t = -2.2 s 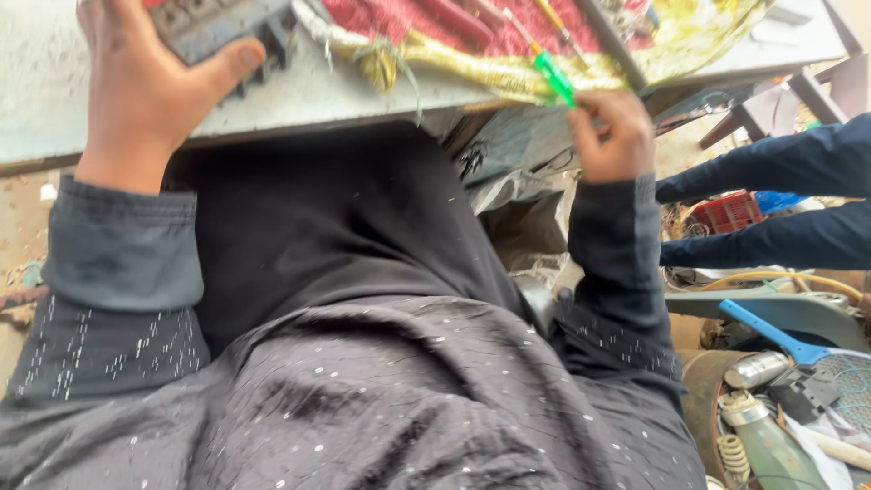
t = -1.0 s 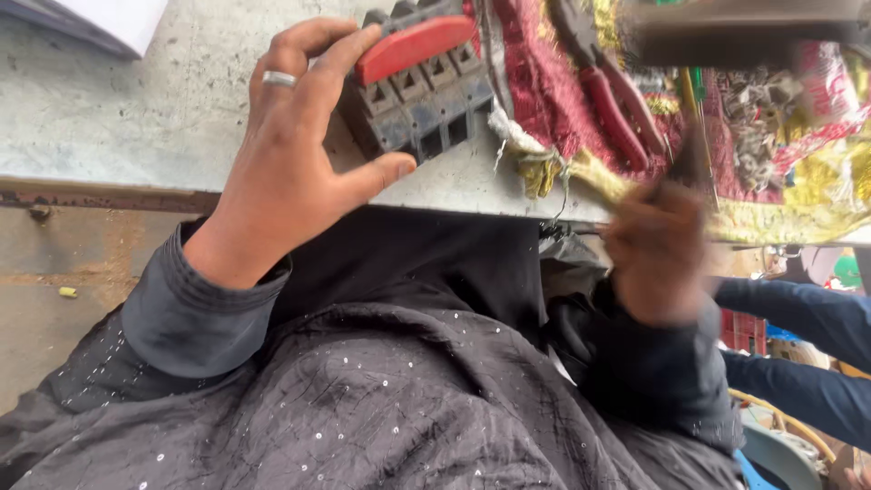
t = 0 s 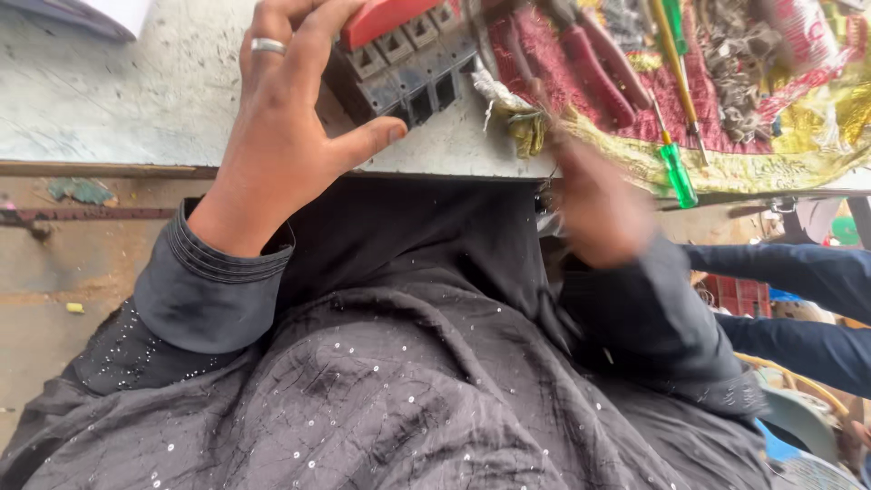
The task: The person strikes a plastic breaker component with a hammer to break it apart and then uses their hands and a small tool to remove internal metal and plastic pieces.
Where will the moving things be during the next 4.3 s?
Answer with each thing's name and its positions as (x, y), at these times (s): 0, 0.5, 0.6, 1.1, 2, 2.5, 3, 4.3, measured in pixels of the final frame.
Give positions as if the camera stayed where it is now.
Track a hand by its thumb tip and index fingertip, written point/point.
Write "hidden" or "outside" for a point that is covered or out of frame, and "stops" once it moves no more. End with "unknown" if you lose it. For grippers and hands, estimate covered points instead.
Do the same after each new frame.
grey circuit breaker with red lever: (406, 57) (410, 54) (402, 61) (414, 57) (416, 59) (415, 64) (414, 60) (425, 55)
claw hammer: (524, 68) (523, 68) (527, 68) (762, 118) (645, 98) (719, 143) (767, 162) (521, 74)
left hand: (390, 132)/(345, 17) (406, 127)/(369, 13) (405, 128)/(365, 10) (403, 129)/(363, 15) (406, 130)/(363, 16) (406, 125)/(356, 12) (398, 117)/(355, 1) (404, 119)/(370, 0)
right hand: (696, 149)/(703, 113) (566, 154)/(577, 103) (556, 166)/(572, 93) (614, 178)/(659, 121) (602, 179)/(644, 102) (645, 191)/(648, 128) (618, 187)/(638, 123) (553, 144)/(568, 89)

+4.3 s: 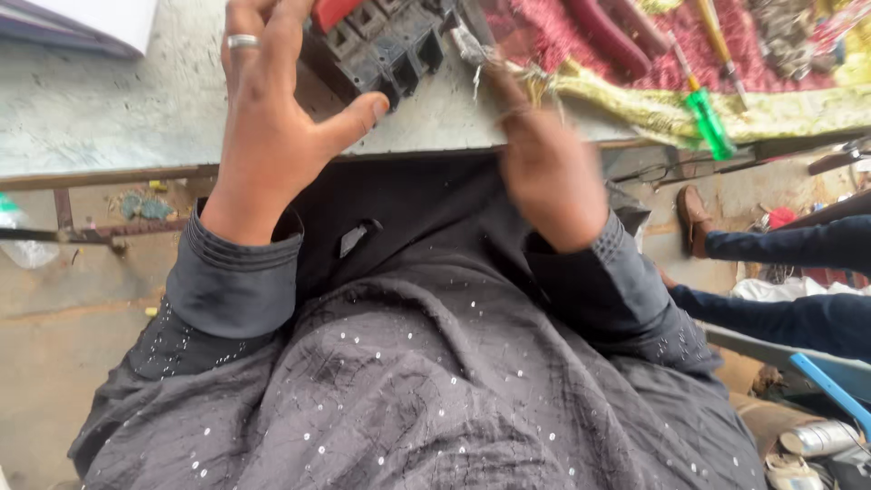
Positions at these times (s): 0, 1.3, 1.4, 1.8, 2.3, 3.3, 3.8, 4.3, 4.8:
grey circuit breaker with red lever: (381, 44) (366, 48) (369, 54) (369, 44) (374, 52) outside outside outside outside
claw hammer: (487, 48) (471, 43) (566, 52) (618, 58) (458, 60) (804, 83) (861, 111) (860, 38) (846, 29)
red-handled pliers: (615, 27) (615, 27) (615, 27) (615, 27) (615, 27) (615, 27) (615, 27) (615, 27) (614, 4)
red and gold foil sack: (674, 61) (674, 61) (674, 61) (674, 61) (674, 61) (674, 61) (674, 61) (674, 61) (667, 7)
left hand: (375, 111)/outside (374, 109)/(307, 6) (373, 117)/(310, 18) (363, 107)/(299, 3) (371, 107)/(311, 10) (357, 59)/outside unknown
right hand: (539, 116)/(545, 56) (495, 136)/(497, 66) (523, 123)/(537, 48) (562, 128)/(580, 53) (514, 136)/(504, 112) (650, 163)/(718, 81) (711, 176)/(782, 124) (758, 129)/(820, 72) (594, 88)/(637, 17)

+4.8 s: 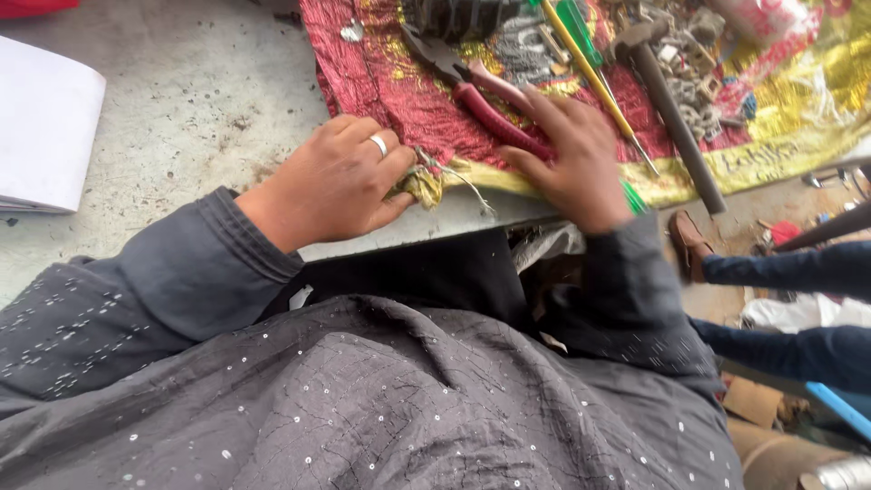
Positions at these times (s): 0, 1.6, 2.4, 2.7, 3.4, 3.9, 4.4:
grey circuit breaker with red lever: (456, 14) hidden (429, 29) (424, 30) (430, 33) (439, 40) (441, 24)
claw hammer: (667, 106) (667, 106) (609, 111) (681, 57) (580, 2) (664, 19) (548, 39)
small green tester screwdriver: (631, 197) (691, 115) (703, 115) stops
red-handled pliers: (490, 98) (626, 76) stops
red and gold foil sack: (565, 82) (538, 98) stops
right hand: (515, 152)/(539, 93) (669, 142)/(713, 119) (648, 172)/(683, 132) (673, 142)/(683, 105) (596, 127)/(612, 52) (586, 129)/(601, 61) (551, 122)/(556, 52)

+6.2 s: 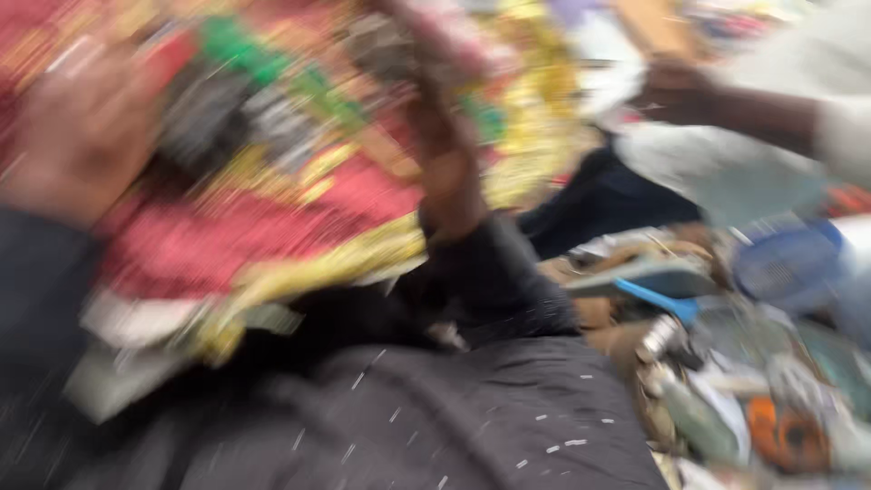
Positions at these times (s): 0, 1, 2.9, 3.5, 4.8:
grey circuit breaker with red lever: (197, 109) (194, 104) (159, 104) (143, 98) (133, 97)
claw hammer: (422, 88) (342, 106) (342, 107) (370, 81) (373, 74)
left hand: (169, 45)/(181, 47) (164, 103)/(145, 69) (109, 53)/(119, 48) (40, 25)/(65, 19) (54, 46)/(80, 58)
right hand: (414, 114)/(418, 56) (364, 166)/(364, 101) (358, 177)/(363, 109) (376, 184)/(387, 110) (348, 196)/(340, 125)

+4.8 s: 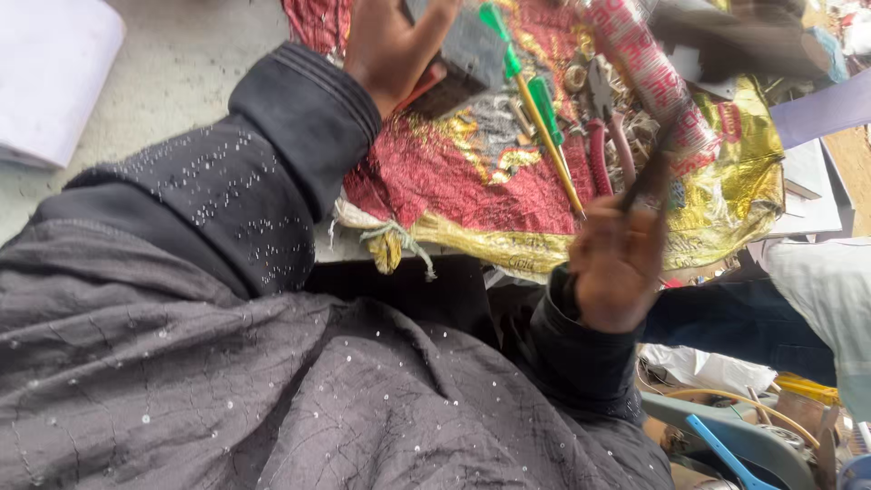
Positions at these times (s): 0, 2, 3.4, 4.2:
grey circuit breaker with red lever: (456, 61) (446, 80) (447, 82) (456, 67)
claw hammer: (667, 136) (673, 113) (578, 127) (622, 114)
left hand: (446, 6)/(442, 20) (450, 4)/(442, 7) (431, 6)/(417, 36) outside/(415, 23)
right hand: (570, 215)/(603, 159) (605, 202)/(676, 154) (564, 176)/(587, 120) (556, 141)/(595, 72)

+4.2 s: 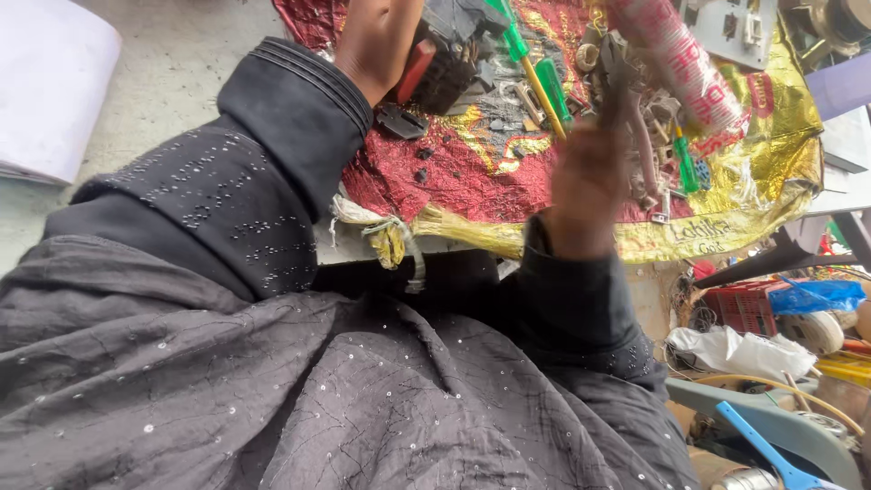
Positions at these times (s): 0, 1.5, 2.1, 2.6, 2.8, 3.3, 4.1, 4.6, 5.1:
grey circuit breaker with red lever: (446, 54) (445, 65) (449, 61) (437, 49) (442, 31) (424, 23) (436, 26) (438, 37) (433, 46)
claw hammer: (615, 88) (568, 68) (605, 66) (577, 76) (565, 79) (538, 88) stops
left hand: outside/(402, 12) (422, 11)/outside (439, 11)/outside outside outside outside (443, 17)/outside outside outside
right hand: (548, 122)/(583, 47) (543, 166)/(568, 105) (597, 120)/(637, 70) (493, 98)/(529, 49) (470, 67)/(487, 25) (530, 16)/(511, 19) (522, 37)/(526, 23) (540, 37)/outside (659, 91)/(615, 61)

